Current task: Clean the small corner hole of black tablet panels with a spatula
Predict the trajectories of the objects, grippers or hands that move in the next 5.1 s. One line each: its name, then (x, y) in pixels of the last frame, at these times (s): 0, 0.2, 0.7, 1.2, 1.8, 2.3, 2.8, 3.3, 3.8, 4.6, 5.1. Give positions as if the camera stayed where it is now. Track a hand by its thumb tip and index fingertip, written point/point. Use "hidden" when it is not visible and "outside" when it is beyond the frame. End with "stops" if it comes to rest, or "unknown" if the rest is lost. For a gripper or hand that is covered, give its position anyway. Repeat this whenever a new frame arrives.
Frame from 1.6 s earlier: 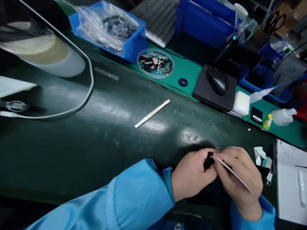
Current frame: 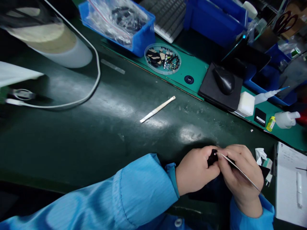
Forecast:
thin flat metal spatula: (240, 171) (241, 172) (239, 171) (238, 170) (239, 171) (240, 171) (240, 171) (239, 171) (240, 171) (242, 173) (250, 176)
right hand: (220, 156)/(219, 154) (220, 156)/(219, 153) (220, 155)/(218, 152) (218, 155)/(218, 153) (219, 156)/(218, 154) (220, 156)/(219, 153) (219, 156)/(219, 154) (219, 156)/(219, 154) (219, 156)/(218, 153) (221, 158)/(220, 155) (225, 160)/(225, 158)

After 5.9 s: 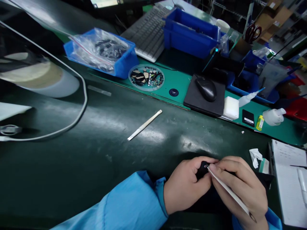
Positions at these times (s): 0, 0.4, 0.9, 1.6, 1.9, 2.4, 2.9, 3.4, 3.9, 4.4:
thin flat metal spatula: (231, 194) (230, 192) (229, 192) (233, 189) (235, 188) (236, 191) (235, 195) (236, 191) (241, 187) (238, 185)
right hand: (216, 173)/(210, 170) (216, 174)/(209, 170) (216, 172)/(209, 169) (214, 173)/(210, 171) (214, 171)/(211, 171) (214, 172)/(211, 172) (214, 173)/(209, 173) (214, 173)/(211, 172) (216, 169)/(212, 169) (214, 166)/(211, 167)

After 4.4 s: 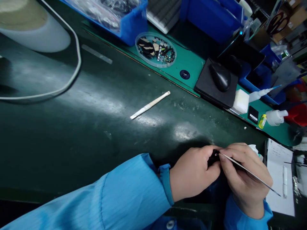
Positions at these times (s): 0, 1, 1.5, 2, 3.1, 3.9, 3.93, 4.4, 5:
black tablet panel: (222, 184) (224, 185) (231, 182) (230, 182) (230, 183) (231, 184) (231, 185) (225, 189) (226, 191)
thin flat metal spatula: (249, 174) (259, 175) (261, 156) (247, 150) (249, 153) (259, 169) (257, 172) (248, 188) (252, 191)
left hand: (221, 161)/(229, 154) (223, 162)/(230, 153) (220, 163)/(226, 151) (219, 161)/(224, 150) (218, 157)/(222, 154) (220, 159)/(228, 154) (220, 160)/(229, 155) (220, 166)/(232, 160) (221, 169)/(234, 162)
right hand: (223, 155)/(222, 155) (228, 153)/(229, 155) (239, 144)/(238, 143) (230, 144)/(227, 142) (232, 143)/(229, 141) (231, 153)/(232, 152) (229, 156)/(232, 154) (226, 165)/(225, 164) (229, 168)/(227, 166)

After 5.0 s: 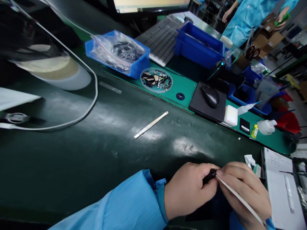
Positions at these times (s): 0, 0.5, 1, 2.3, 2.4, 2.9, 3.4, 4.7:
thin flat metal spatula: (241, 201) (241, 200) (244, 201) (242, 194) (242, 193) (241, 191) (240, 190) (238, 191)
right hand: (223, 179)/(218, 177) (223, 179)/(218, 176) (220, 179)/(217, 177) (218, 176)/(217, 176) stops

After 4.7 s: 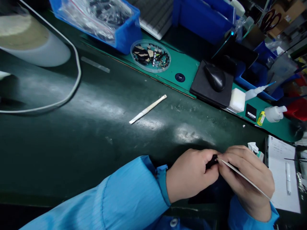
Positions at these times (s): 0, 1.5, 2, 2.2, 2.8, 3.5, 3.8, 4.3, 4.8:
black tablet panel: (223, 187) (226, 182) (227, 179) (226, 179) (226, 188) (222, 191) (222, 191) (224, 192) (230, 185)
thin flat metal spatula: (247, 180) (251, 168) (239, 140) (230, 135) (214, 134) stops
left hand: (216, 166)/(225, 160) (218, 161)/(225, 162) (215, 156)/(223, 154) (214, 156)/(220, 152) (217, 161)/(220, 166) (217, 165)/(216, 170) (218, 165)/(216, 170) (219, 164)/(224, 164) (221, 165)/(230, 159)
right hand: (221, 163)/(219, 162) (223, 154)/(224, 153) (223, 138)/(221, 139) (222, 139)/(223, 140) (220, 157)/(216, 154) (216, 157)/(222, 166) (217, 156)/(222, 165) (223, 156)/(225, 162) (238, 160)/(237, 165)

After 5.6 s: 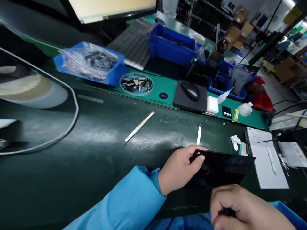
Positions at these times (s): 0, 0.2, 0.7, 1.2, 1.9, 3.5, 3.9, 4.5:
black tablet panel: (220, 169) (219, 170) (217, 175) (217, 177) (208, 189) (209, 175) (209, 179) (212, 185)
left hand: (203, 157)/(208, 150) (203, 156)/(208, 150) (206, 154)/(208, 150) (205, 157)/(208, 149) (207, 163)/(212, 150) (208, 161)/(207, 156) (203, 163)/(205, 158) (201, 165)/(206, 159)
right hand: (213, 223)/(216, 229) (209, 227)/outside (212, 217)/outside (216, 193)/(213, 196) (205, 155)/(203, 155) (203, 149)/(196, 152) unknown

